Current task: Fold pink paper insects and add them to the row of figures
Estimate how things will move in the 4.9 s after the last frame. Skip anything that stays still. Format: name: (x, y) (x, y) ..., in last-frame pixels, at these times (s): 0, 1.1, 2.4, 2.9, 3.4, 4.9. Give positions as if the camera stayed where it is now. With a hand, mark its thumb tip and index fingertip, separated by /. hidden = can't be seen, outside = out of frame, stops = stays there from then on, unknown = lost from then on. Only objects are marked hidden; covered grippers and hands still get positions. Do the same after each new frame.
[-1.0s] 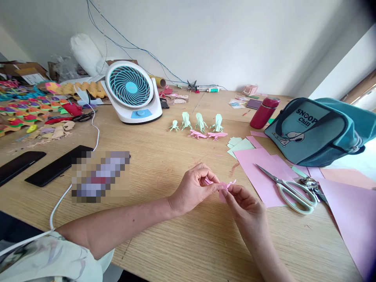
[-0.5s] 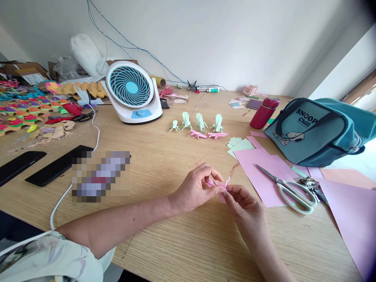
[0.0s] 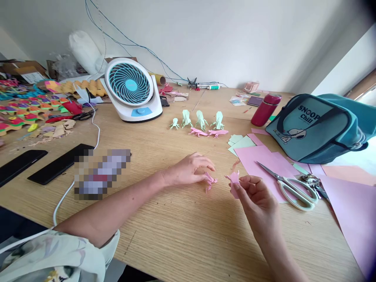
pink paper insect with legs: (210, 182) (217, 178) (219, 180) (220, 183) stops
pink paper insect tail piece: (234, 184) (228, 182) (235, 188) (235, 190) stops
left hand: (214, 180)/(216, 175) (220, 181)/(221, 178) (221, 180)/(222, 179) (222, 183)/(223, 182) (222, 183)/(224, 179) (223, 186)/(225, 181)
right hand: (235, 183)/(239, 183) (232, 185)/(232, 185) (234, 190)/(228, 185) (229, 190)/(227, 185) (230, 190)/(230, 187) (230, 191)/(227, 183)

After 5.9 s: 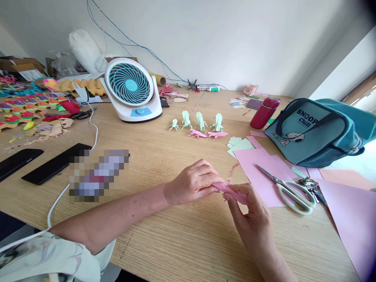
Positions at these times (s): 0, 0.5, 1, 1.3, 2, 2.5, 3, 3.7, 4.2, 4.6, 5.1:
right hand: (230, 195)/(228, 192) (230, 195)/(228, 191) (232, 194)/(228, 193) (233, 194)/(227, 194) (228, 193)/(228, 188) (231, 193)/(226, 184) (232, 194)/(233, 187) (235, 190)/(232, 188) (234, 191)/(232, 190) (233, 190)/(231, 189) (233, 188)/(231, 187)

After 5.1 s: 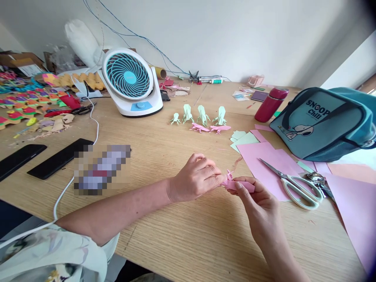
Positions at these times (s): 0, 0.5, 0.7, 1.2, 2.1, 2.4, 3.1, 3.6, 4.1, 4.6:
left hand: (223, 180)/(225, 178) (224, 184)/(229, 177) (224, 184)/(229, 178) (226, 186)/(227, 182) (225, 185)/(224, 181) (225, 186)/(225, 181) stops
right hand: (236, 183)/(234, 182) (234, 182)/(236, 182) (236, 184)/(234, 184) (232, 185)/(231, 184) (228, 190)/(228, 180) (228, 190)/(228, 182) (229, 191)/(229, 184) stops

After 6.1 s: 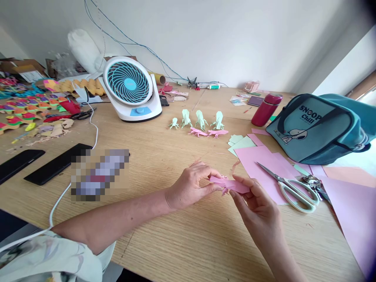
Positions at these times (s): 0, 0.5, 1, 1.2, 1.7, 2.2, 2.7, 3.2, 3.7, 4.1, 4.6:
pink paper insect with legs: (224, 183) (224, 184) (221, 188) (218, 186) (219, 187) stops
pink paper insect tail piece: (239, 187) (239, 188) (233, 191) (229, 186) (229, 186) (228, 186) (230, 186) (228, 192) stops
left hand: (225, 187)/(223, 181) (226, 189)/(225, 182) (214, 191)/(219, 187) (214, 189)/(214, 186) (208, 178)/(211, 181) (214, 192)/(213, 184) (221, 197)/(218, 186) (220, 197)/(219, 187) (216, 194)/(218, 188) (213, 191)/(213, 187) (215, 191)/(214, 188)
right hand: (233, 192)/(233, 177) (231, 191)/(231, 180) (227, 192)/(224, 184) (225, 195)/(226, 176) (247, 185)/(251, 170) (247, 185)/(248, 175) (232, 190)/(228, 181) (222, 192)/(219, 187) (221, 193)/(218, 189) (221, 194)/(218, 191) (220, 194)/(216, 187)

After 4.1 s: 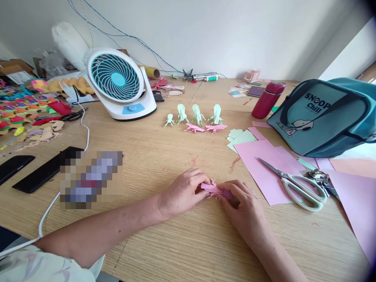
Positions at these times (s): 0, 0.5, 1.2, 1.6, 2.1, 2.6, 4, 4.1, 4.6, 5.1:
left hand: (211, 192)/(211, 188) (213, 192)/(212, 189) (213, 193)/(212, 189) (211, 194)/(215, 187) (210, 191)/(214, 189) (211, 191)/(214, 189) (205, 174)/(209, 179) (207, 180)/(210, 181) (211, 192)/(213, 187) (221, 192)/(221, 188)
right hand: (219, 195)/(217, 192) (219, 194)/(215, 187) (216, 194)/(214, 189) (217, 195)/(213, 189) (217, 195)/(215, 193) (218, 195)/(216, 194) (244, 180)/(241, 176) (244, 180)/(241, 176) (239, 183)/(236, 179) (228, 192)/(223, 183)

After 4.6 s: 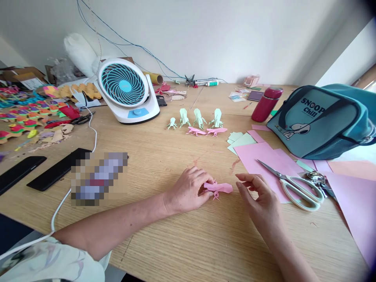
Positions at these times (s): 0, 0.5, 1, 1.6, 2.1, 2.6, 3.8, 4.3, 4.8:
pink paper insect with legs: (216, 188) (219, 187) (218, 189) (221, 191) (220, 189) (220, 189) (217, 189) (216, 188) (209, 173)
pink paper insect tail piece: (226, 188) (227, 189) (227, 190) (227, 194) (227, 191) (229, 191) (227, 189) (227, 189) (218, 170)
left hand: (212, 192)/(214, 186) (221, 192)/(221, 188) (219, 191)/(222, 189) (223, 194)/(225, 193) (222, 190)/(223, 191) (221, 190)/(223, 190) (207, 184)/(210, 182) (210, 191)/(212, 186) (205, 176)/(203, 177)
right hand: (239, 183)/(236, 179) (228, 192)/(223, 183) (225, 192)/(220, 185) (228, 187)/(227, 183) (228, 185)/(227, 183) (227, 194)/(221, 190) (241, 182)/(239, 176) (239, 183)/(237, 179) (240, 184)/(237, 181)

